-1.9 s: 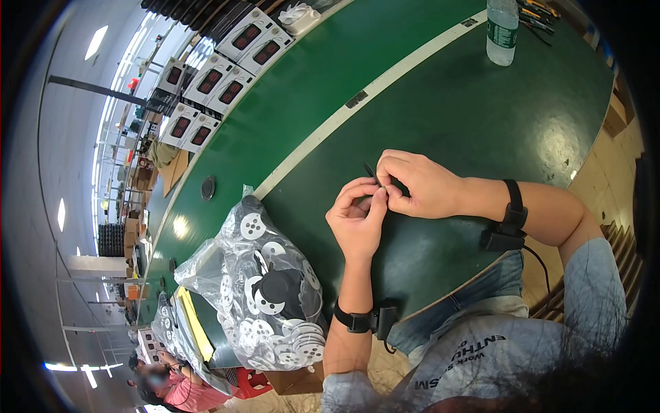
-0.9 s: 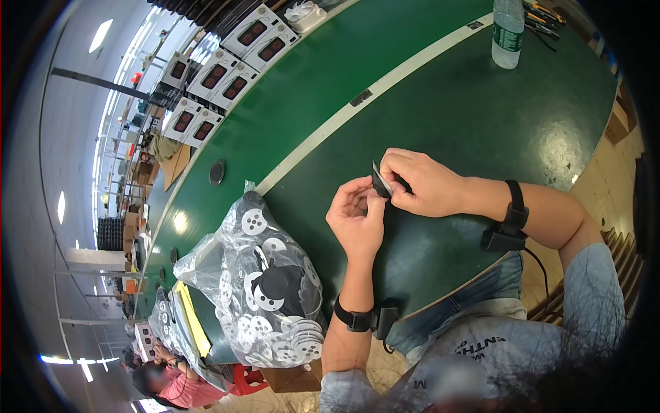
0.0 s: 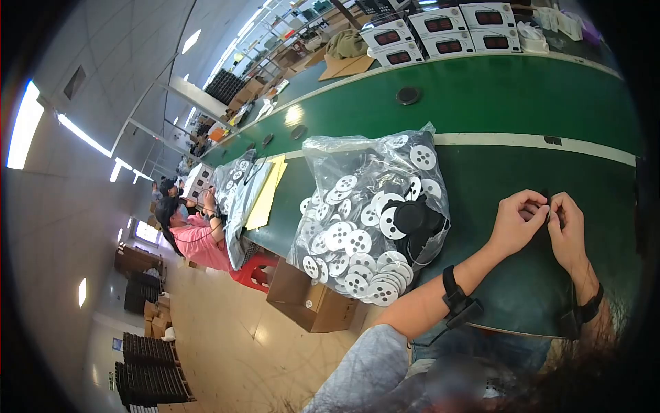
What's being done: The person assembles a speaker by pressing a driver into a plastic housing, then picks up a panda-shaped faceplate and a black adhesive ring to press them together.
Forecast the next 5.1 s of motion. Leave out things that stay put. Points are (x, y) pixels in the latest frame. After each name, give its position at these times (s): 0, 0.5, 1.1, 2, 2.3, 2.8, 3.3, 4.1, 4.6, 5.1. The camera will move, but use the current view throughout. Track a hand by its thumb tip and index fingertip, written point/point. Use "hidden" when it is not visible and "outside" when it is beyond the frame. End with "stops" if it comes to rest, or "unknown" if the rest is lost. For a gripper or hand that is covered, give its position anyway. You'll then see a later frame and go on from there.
left hand: (546, 210)/(543, 203) (543, 207)/(543, 200) (539, 204)/(541, 200) (537, 209)/(539, 203) (535, 209)/(536, 201) (534, 207)/(536, 201) (536, 209)/(537, 201) (537, 210)/(540, 201) (541, 211)/(543, 198) (549, 212)/(539, 189)

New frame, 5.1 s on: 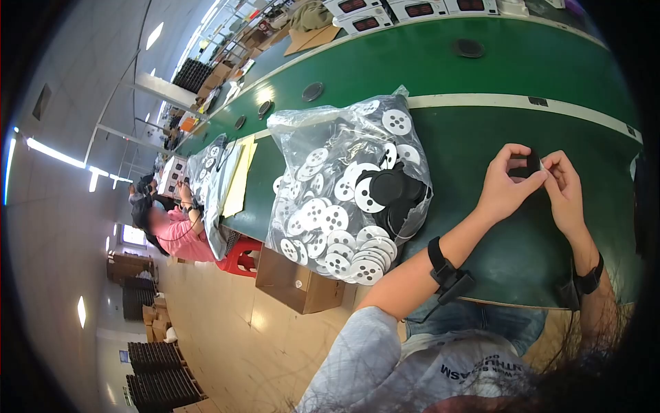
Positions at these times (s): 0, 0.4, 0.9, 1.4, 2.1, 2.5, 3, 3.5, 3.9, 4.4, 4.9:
left hand: (542, 176)/(529, 152) (539, 173)/(524, 151) (538, 171)/(521, 149) (536, 170)/(518, 150) (539, 171)/(522, 152) (539, 169)/(522, 150) (537, 168)/(522, 154) (537, 167)/(523, 165) stops

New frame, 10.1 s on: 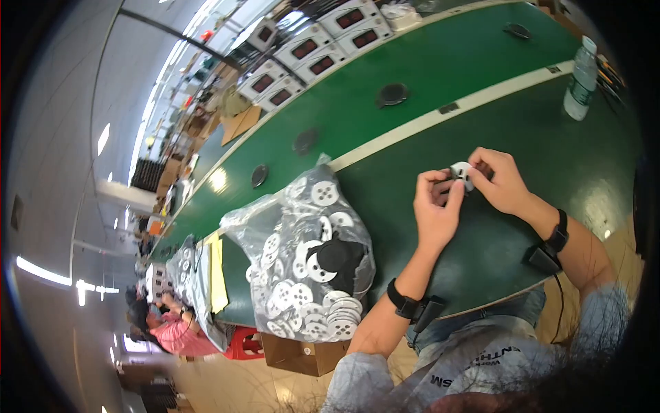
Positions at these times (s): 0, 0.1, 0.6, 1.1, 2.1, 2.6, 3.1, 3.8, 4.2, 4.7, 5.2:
left hand: (458, 183)/(445, 175) (458, 184)/(446, 173) (460, 186)/(445, 167) (457, 180)/(441, 171) (449, 180)/(448, 166) (450, 180)/(452, 178) (449, 179)/(450, 180) (450, 181)/(443, 170) (443, 181)/(436, 169) (440, 178)/(442, 170) (438, 177)/(438, 170)
right hand: (471, 170)/(475, 170) (472, 169)/(477, 169) (476, 167)/(480, 166) (476, 186)/(469, 178) (469, 175)/(465, 172) (470, 180)/(462, 157) (465, 201)/(457, 155) (468, 193)/(452, 154) (472, 204)/(451, 156) (465, 202)/(457, 169) (462, 204)/(456, 168)

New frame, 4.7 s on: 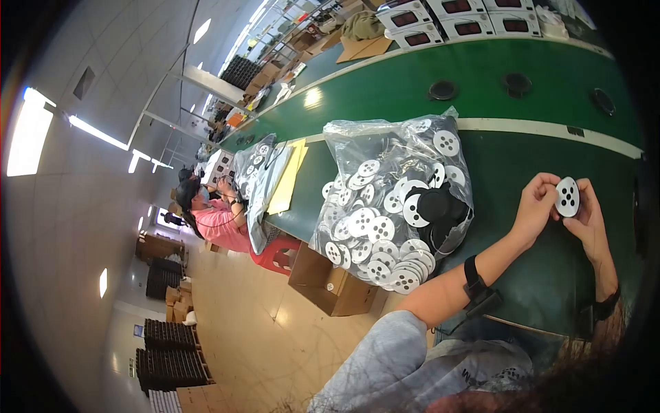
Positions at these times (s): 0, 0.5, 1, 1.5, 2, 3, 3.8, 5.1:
black adhesive disc: (568, 197) (566, 199) (566, 197) (567, 199) (567, 211) (585, 189) (574, 199) (557, 222)
white perforated backing paper: (567, 197) (564, 197) (561, 195) (560, 201) (555, 199) (328, 293) hidden hidden
left hand: (556, 188)/(559, 181) (554, 186)/(555, 179) (553, 186)/(553, 178) (557, 192)/(558, 182) (548, 181)/(547, 172) (326, 296)/(326, 297) (327, 278)/(335, 291) (464, 228)/(463, 196)
right hand: (566, 221)/(572, 189) (565, 221)/(571, 186) (565, 222)/(572, 188) (564, 225)/(573, 194) (561, 231)/(573, 195) (593, 184)/(579, 173) (585, 189)/(569, 183) (564, 211)/(559, 208)

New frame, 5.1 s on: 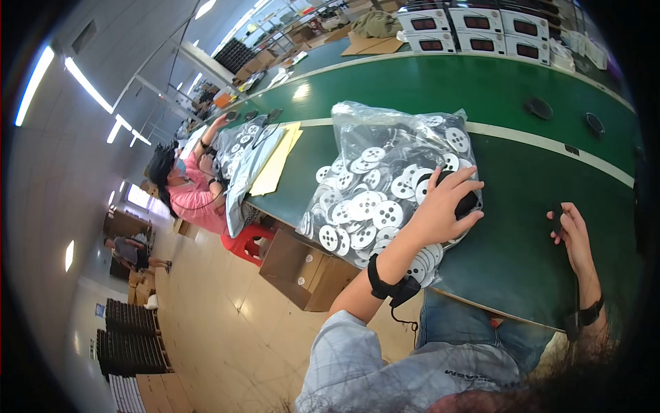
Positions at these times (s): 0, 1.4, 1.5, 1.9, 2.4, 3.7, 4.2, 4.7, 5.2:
black adhesive disc: (557, 222) (561, 216) (564, 217) (577, 206) (557, 200) (580, 186) stops
white perforated backing paper: hidden (292, 267) (301, 276) (298, 285) hidden hidden hidden hidden hidden
left hand: (477, 217)/(480, 186) (291, 267)/(295, 269) (301, 276)/(304, 279) (305, 279)/(311, 282) (277, 245)/(283, 255) (559, 191)/(549, 196) (557, 193)/(554, 190) stops
right hand: (564, 212)/(558, 210) (569, 209)/(562, 203) (572, 208)/(564, 200) (585, 203)/(576, 195) (566, 190)/(558, 186) (593, 181)/(576, 181) (591, 180)/(575, 180) (596, 181)/(578, 183) (595, 192)/(580, 180)

